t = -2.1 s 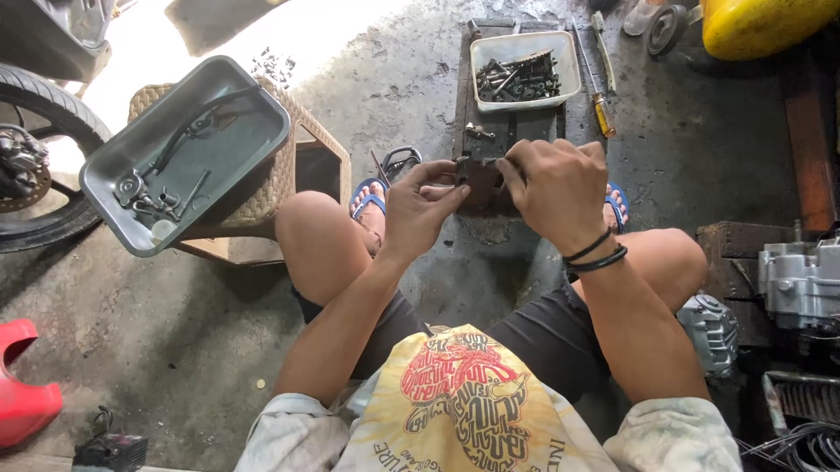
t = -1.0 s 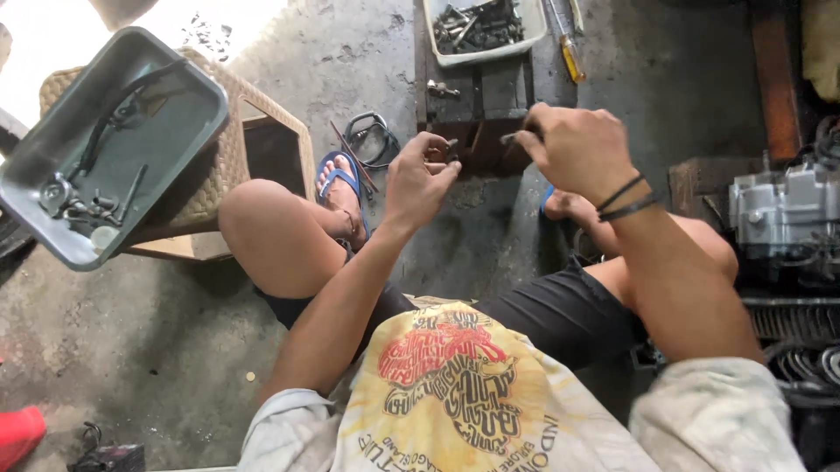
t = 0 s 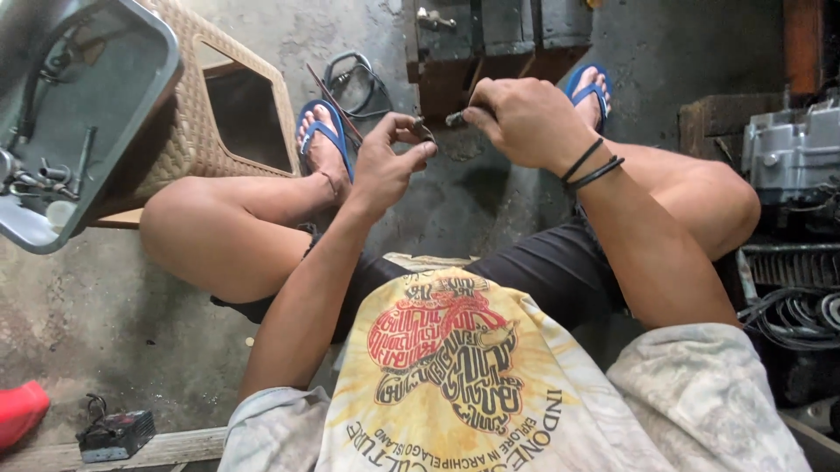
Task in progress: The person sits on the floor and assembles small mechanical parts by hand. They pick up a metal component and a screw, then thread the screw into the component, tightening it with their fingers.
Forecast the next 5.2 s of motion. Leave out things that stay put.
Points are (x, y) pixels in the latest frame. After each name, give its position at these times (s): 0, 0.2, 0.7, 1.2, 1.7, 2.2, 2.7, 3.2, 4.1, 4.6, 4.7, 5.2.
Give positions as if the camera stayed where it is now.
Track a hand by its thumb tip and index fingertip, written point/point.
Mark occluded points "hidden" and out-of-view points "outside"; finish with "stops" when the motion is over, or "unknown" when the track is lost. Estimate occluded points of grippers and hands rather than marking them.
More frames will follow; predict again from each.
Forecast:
small dark metal component: (421, 131) (435, 142) (439, 144) (440, 140) (432, 125) (434, 70) (464, 50) (465, 37) (468, 42) stops
thin flat metal blade: (455, 118) (452, 134) (451, 145) (452, 141) (457, 113) (451, 73) (483, 41) (483, 30) (488, 34) (486, 45) stops
left hand: (434, 145)/(423, 131) (446, 157)/(437, 139) (450, 159)/(439, 141) (450, 156)/(439, 137) (445, 141)/(434, 122) (448, 92)/(441, 63) (469, 72)/(460, 44) (471, 63)/(463, 26) (467, 63)/(460, 30) (472, 72)/(464, 39) (474, 71)/(465, 39) (476, 67)/(464, 32)
right hand: (467, 115)/(479, 107) (469, 126)/(476, 125) (461, 141)/(472, 134) (462, 135)/(471, 134) (475, 108)/(485, 107) (470, 72)/(474, 75) (493, 29)/(492, 38) (496, 26)/(497, 27) (491, 29)/(493, 29) (492, 39)/(492, 36) stops

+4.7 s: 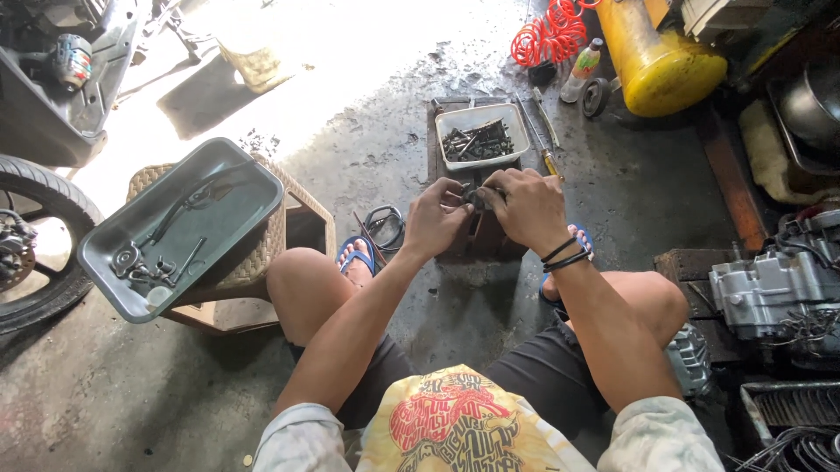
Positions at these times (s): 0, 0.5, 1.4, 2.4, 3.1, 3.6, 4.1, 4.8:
left hand: (471, 210)/(465, 191) (473, 208)/(464, 187) (470, 203)/(460, 183) (470, 203)/(459, 182) (470, 198)/(455, 177) (468, 198)/(456, 178) stops

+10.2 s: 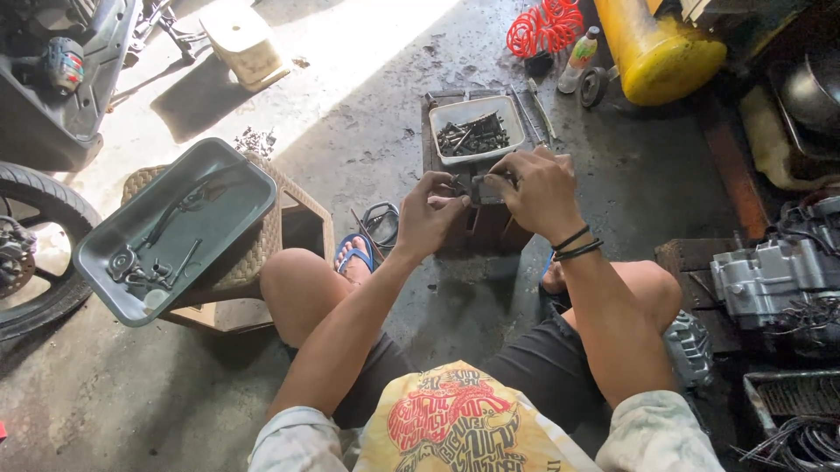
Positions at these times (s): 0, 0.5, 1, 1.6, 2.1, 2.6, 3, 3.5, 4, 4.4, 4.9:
thin flat metal blade: (480, 178) (474, 184) stops
right hand: (492, 176)/(493, 173) (478, 181)/(482, 178) (477, 184)/(480, 181) (485, 186)/(487, 181) (487, 187)/(490, 183) (485, 187)/(489, 182) (480, 192)/(487, 188) (480, 191)/(484, 189) stops

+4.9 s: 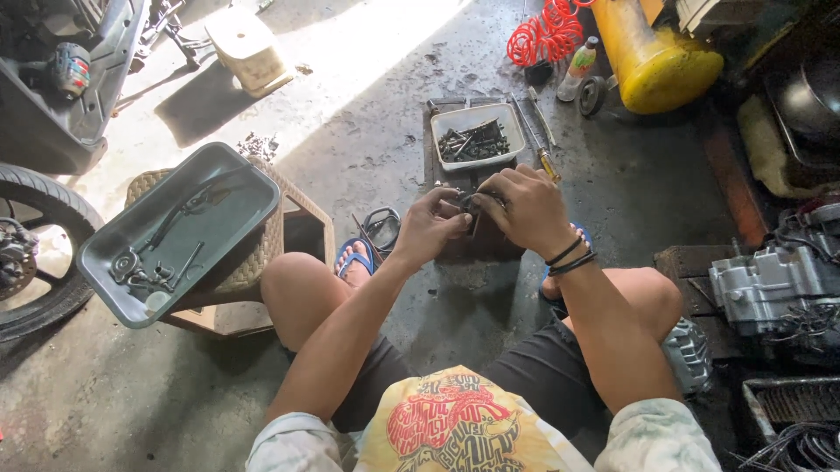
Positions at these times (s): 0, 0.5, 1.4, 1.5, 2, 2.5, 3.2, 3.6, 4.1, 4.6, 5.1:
thin flat metal blade: (475, 195) (472, 198) (474, 196) (471, 200) (476, 197) (473, 199) (474, 199) (478, 197) (481, 199) (490, 187) (488, 183)
right hand: (479, 196)/(480, 192) (476, 198)/(479, 195) (478, 196)/(479, 193) (477, 199)/(481, 196) (479, 194)/(481, 190) (480, 197)/(481, 193) (482, 199)/(483, 196) (482, 195)/(484, 194) (488, 198)/(490, 195) (497, 184)/(500, 183) (495, 181)/(498, 181)

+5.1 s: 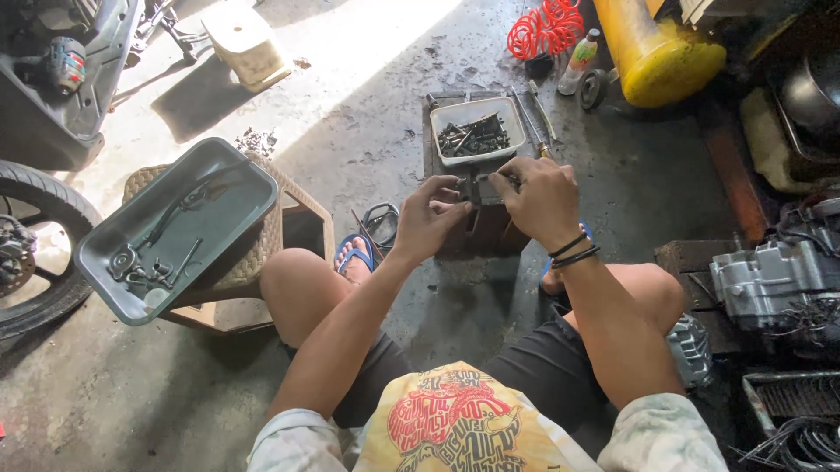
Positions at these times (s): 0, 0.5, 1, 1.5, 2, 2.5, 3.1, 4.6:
small dark metal component: (465, 191) (465, 199) (466, 205) stops
thin flat metal blade: (488, 177) (524, 156) (525, 171) (505, 194) (503, 199) (504, 190) (508, 183) (496, 193)
left hand: (471, 207)/(461, 181) (467, 209)/(459, 177) (464, 211)/(460, 167) (473, 222)/(464, 176) (480, 234)/(475, 187) (479, 236)/(475, 186) (477, 236)/(477, 186) (476, 228)/(472, 184)
right hand: (495, 175)/(498, 175) (520, 153)/(522, 148) (513, 168)/(510, 161) (491, 195)/(494, 188) (489, 203)/(491, 199) (493, 192)/(495, 189) (504, 181)/(504, 180) (490, 191)/(491, 190)

